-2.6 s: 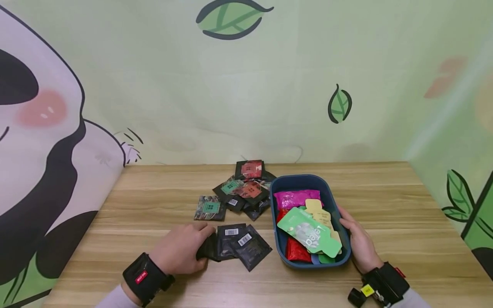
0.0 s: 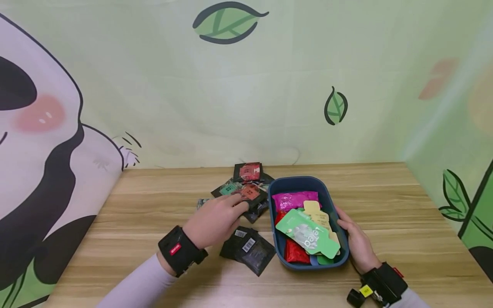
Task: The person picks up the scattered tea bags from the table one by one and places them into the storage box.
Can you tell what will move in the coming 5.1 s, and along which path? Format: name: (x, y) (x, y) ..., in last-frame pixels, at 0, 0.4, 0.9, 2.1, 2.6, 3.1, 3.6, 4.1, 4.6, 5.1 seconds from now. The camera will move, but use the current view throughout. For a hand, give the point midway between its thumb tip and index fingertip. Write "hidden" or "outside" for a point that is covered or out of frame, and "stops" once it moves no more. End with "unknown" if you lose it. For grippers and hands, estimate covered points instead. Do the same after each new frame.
green-label tea bag: (203, 204) (203, 204) (203, 204) (212, 211) (208, 216) (204, 219) (208, 214) (253, 200) (289, 196) (297, 206)
left hand: (242, 209) (280, 195) (302, 193) (222, 202) (212, 211) (205, 217) (209, 213) (250, 199) (282, 196) (298, 197)

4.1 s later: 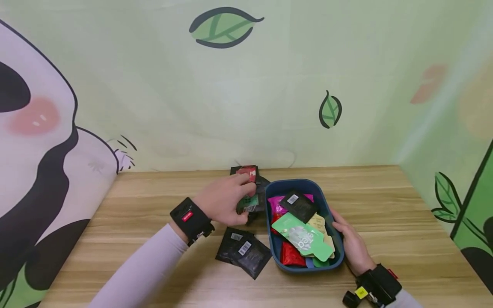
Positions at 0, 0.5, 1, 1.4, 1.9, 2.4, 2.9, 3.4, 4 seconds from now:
green-label tea bag: (249, 203) (285, 199) (294, 208) stops
green-label tea bag: (224, 193) (224, 193) (224, 193) (224, 193) (223, 194) (223, 196) (223, 197) (220, 197) (236, 180)
left hand: (246, 201) (278, 199) (294, 200) (297, 198) (258, 186) (230, 193) (224, 196) (219, 195) (233, 179)

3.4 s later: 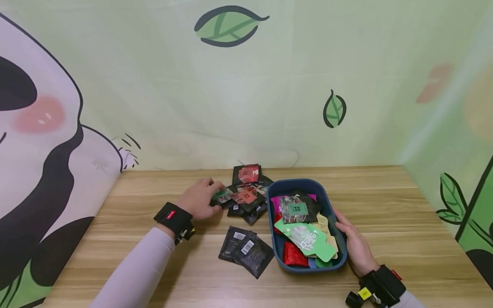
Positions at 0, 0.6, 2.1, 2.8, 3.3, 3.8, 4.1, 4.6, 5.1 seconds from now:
green-label tea bag: (223, 196) (239, 179) (291, 201) stops
red-label tea bag: (248, 197) (248, 197) (248, 197) (248, 197) (256, 198) (254, 202) (255, 206) (255, 211) (249, 197)
left hand: (222, 194) (236, 178) (292, 189) (258, 193) (258, 198) (258, 200) (257, 201) (255, 205) (247, 193)

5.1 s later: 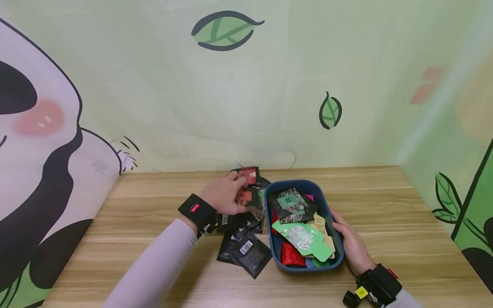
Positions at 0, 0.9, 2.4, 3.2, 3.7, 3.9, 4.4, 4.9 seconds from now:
red-label tea bag: (246, 198) (291, 195) (281, 206) stops
black tea bag with barcode: (233, 222) (233, 222) (233, 222) (240, 217) (236, 206) (239, 203) (278, 227) (290, 240)
left hand: (246, 194) (289, 190) (245, 203) (237, 210) (235, 201) (239, 199) (275, 220) (287, 232)

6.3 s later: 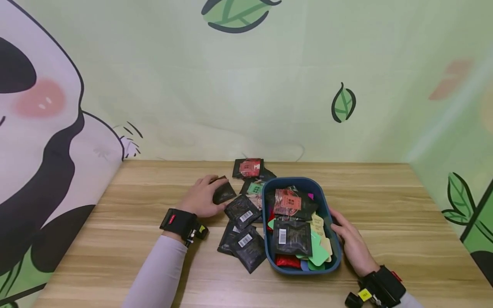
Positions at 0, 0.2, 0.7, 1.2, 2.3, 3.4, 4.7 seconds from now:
black tea bag with barcode: (223, 192) (223, 192) (223, 192) (221, 187) (286, 236) stops
left hand: (226, 188) (225, 189) (222, 191) (220, 186) (286, 221) (251, 199) (247, 196)

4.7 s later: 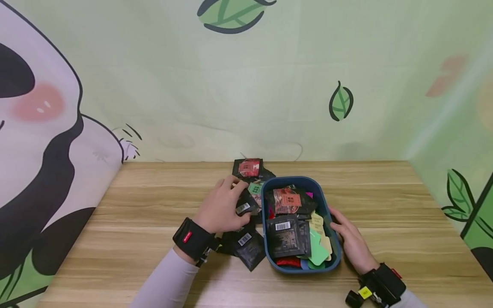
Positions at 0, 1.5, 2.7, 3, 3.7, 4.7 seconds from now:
black tea bag with barcode: (246, 205) (293, 239) stops
pink-label tea bag: (254, 202) (254, 202) (253, 207) (253, 209) (253, 210) (243, 185)
left hand: (247, 196) (301, 235) (254, 201) (255, 203) (253, 207) (239, 185)

